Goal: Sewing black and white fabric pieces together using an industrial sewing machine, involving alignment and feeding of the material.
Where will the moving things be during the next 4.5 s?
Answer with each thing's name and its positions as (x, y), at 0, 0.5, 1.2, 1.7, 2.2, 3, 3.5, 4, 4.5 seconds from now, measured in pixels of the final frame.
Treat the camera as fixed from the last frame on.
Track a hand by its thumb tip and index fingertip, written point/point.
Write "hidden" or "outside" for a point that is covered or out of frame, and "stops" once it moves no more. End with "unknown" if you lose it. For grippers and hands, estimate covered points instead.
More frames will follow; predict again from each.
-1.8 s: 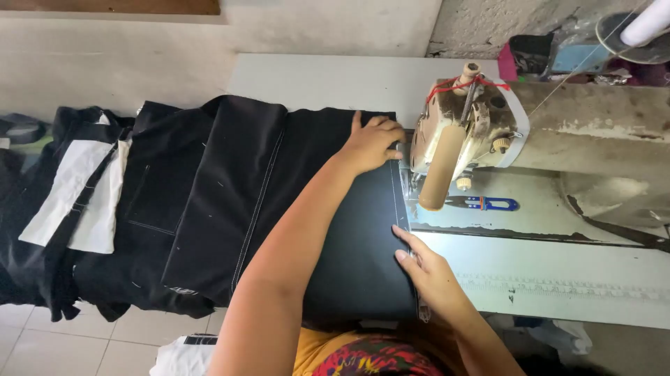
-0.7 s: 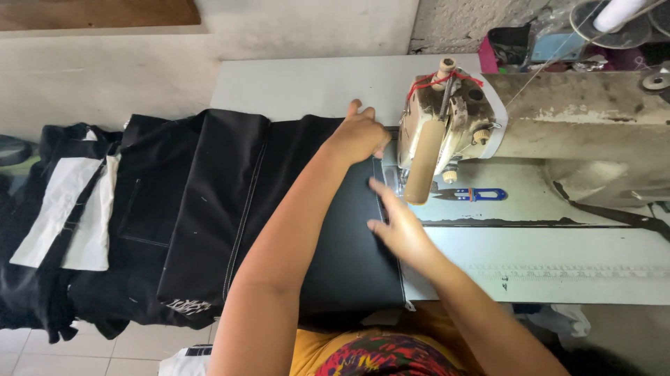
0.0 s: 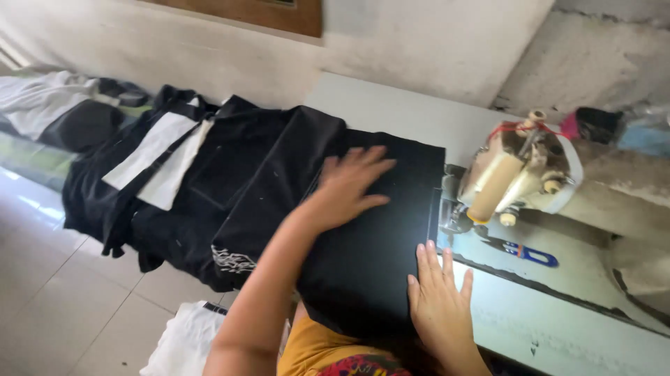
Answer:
black fabric panel with white print and lining: (345, 230) (344, 228) (365, 219) (363, 208) (363, 200) (369, 202) (364, 205) (363, 201) (361, 208)
black fabric panel with stitched pocket: (204, 204) (204, 204) (204, 204) (204, 204) (212, 198) (209, 197) (199, 215) (243, 268) (255, 279)
left hand: (382, 200)/(387, 162) (240, 261)/(239, 259) (361, 183)/(378, 161) (190, 232)/(187, 227) (233, 243)/(234, 240) (244, 232)/(237, 229) (228, 245)/(239, 240) (246, 253)/(232, 242) (238, 238)/(240, 235)
right hand: (411, 279)/(420, 248) (412, 279)/(421, 247) (414, 285)/(426, 253) (418, 280)/(432, 249) (426, 276)/(436, 248) (431, 277)/(441, 248) (422, 278)/(433, 248) stops

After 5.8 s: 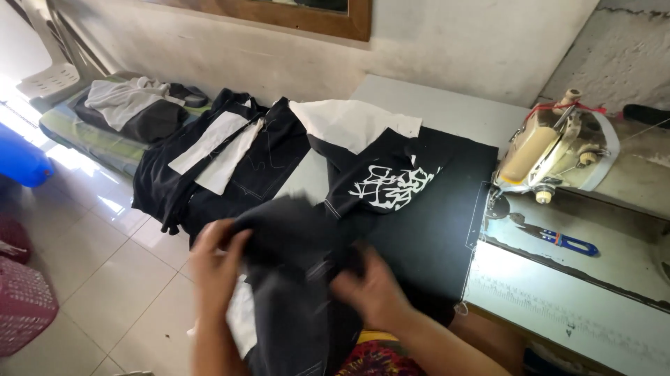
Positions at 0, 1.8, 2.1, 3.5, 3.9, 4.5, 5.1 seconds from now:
black fabric panel with white print and lining: (408, 198) (408, 198) (408, 198) (366, 117) (365, 115) (358, 116) (355, 115)
black fabric panel with stitched pocket: (293, 282) (437, 179) (412, 195) (392, 206) (380, 198) (371, 184) (373, 189)
left hand: (246, 232)/(243, 226) (394, 10)/outside (412, 125)/(434, 98) (493, 158)/(474, 164) (476, 168)/(466, 169) (473, 168)/(478, 168) (481, 205)/(483, 179)
right hand: (333, 279)/(335, 245) (563, 177)/(551, 153) (440, 179)/(491, 126) (469, 243)/(470, 233) (442, 246)/(437, 232) (447, 244)/(449, 227) (439, 247)/(443, 227)

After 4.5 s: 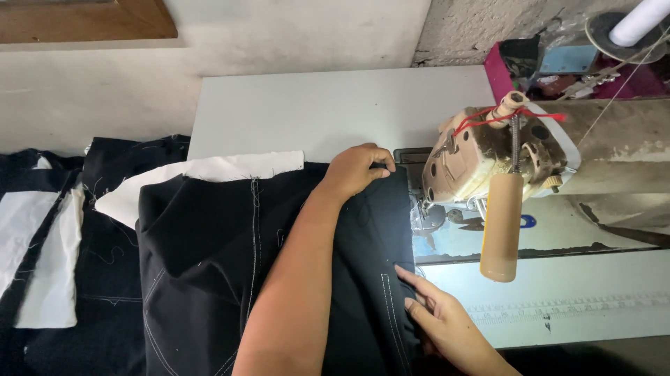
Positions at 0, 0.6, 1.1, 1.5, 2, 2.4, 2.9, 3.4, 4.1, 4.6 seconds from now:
black fabric panel with white print and lining: (215, 168) (208, 171) (222, 229) (219, 225) (218, 223) stops
black fabric panel with stitched pocket: (283, 272) (285, 272) (289, 324) (293, 317) (290, 307) (292, 316) stops
blue thread snips: (523, 221) (523, 221) (523, 221) (523, 221) (523, 221) (523, 221) (523, 221) (523, 221) (523, 221) (491, 230)
white sewing thread: hidden hidden hidden hidden hidden hidden (435, 238) (436, 232) (440, 224) (407, 255)
left hand: (386, 174)/(393, 173) (414, 219)/(401, 182) (435, 276)/(427, 237) (438, 261)/(430, 224) (430, 281)/(438, 255) (433, 213)/(416, 195) (428, 231)/(417, 212) (419, 227)/(417, 223) (433, 262)/(444, 240) (388, 319)/(395, 318)
right hand: (406, 300)/(395, 266) (399, 308)/(388, 269) outside/(415, 350) outside/(425, 332) (455, 369)/(427, 327) (471, 268)/(456, 254) (432, 226)/(434, 225) (434, 208)/(440, 210) (449, 227)/(437, 236) (491, 251)/(485, 229)

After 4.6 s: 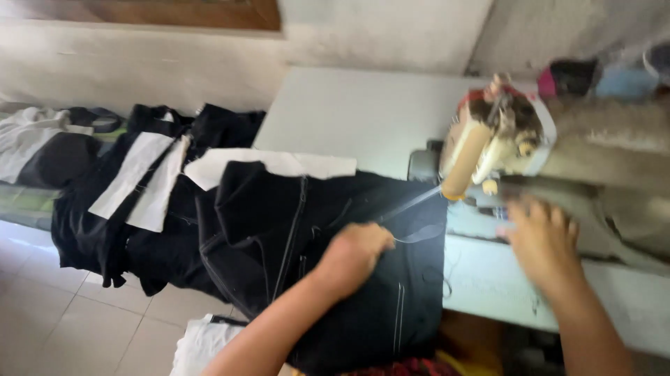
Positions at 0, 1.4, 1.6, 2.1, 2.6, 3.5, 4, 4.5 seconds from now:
blue thread snips: (499, 213) (578, 215) stops
white sewing thread: (410, 204) hidden hidden hidden (456, 206) stops
left hand: (383, 250)/(389, 251) (430, 206)/(420, 204) (432, 195)/(423, 197) (431, 192)/(425, 197) (429, 189)/(424, 196) stops
right hand: (496, 232)/(496, 213) (489, 182)/(493, 194) (487, 176)/(486, 185) (488, 190)/(485, 191) (465, 183)/(467, 197) (452, 177)/(467, 187) (455, 175)/(467, 185) (452, 176)/(465, 181)

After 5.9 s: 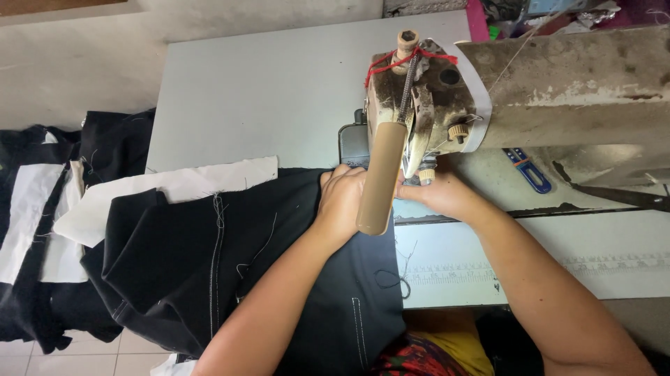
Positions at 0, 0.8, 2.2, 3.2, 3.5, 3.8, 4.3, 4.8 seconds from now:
left hand: (383, 201)/(371, 201) (370, 176)/(367, 175) (370, 176)/(370, 173) (363, 164)/(365, 164) (362, 165)/(365, 162) (364, 166)/(365, 163) (373, 176)/(369, 171) (394, 269)/(386, 260)
right hand: (378, 183)/(390, 177) (395, 181)/(403, 177) (385, 172)/(390, 168) (421, 160)/(427, 141) (397, 179)/(396, 165) (400, 172)/(401, 180) (407, 190)/(411, 194) (385, 189)/(399, 197)

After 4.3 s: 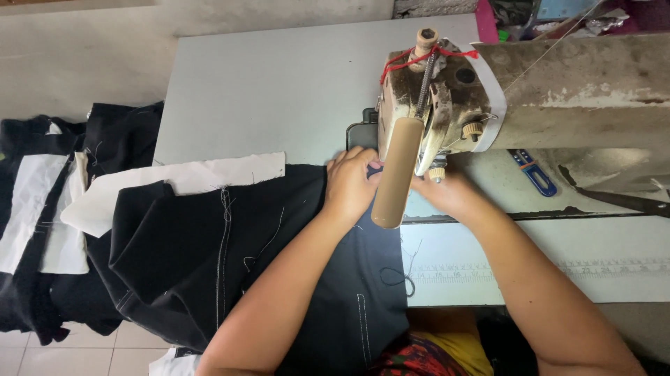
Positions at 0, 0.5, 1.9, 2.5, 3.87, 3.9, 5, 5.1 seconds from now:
blue thread snips: (534, 172) (534, 172) (381, 258) (528, 181) (534, 164) stops
white sewing thread: hidden (407, 220) (355, 217) (359, 183) (373, 175) (373, 175) (369, 174) hidden
left hand: (380, 175)/(377, 170) (402, 266)/(393, 257) (349, 261)/(349, 261) (374, 221)/(372, 222) (379, 173)/(380, 173) (379, 173)/(379, 173) (355, 170)/(362, 162) (372, 204)/(374, 195)
right hand: (414, 190)/(418, 193) (393, 188)/(406, 196) (376, 260)/(389, 260) (447, 175)/(461, 167) (410, 178)/(411, 184) (410, 178)/(411, 183) (431, 172)/(435, 157) (440, 159)/(441, 139)

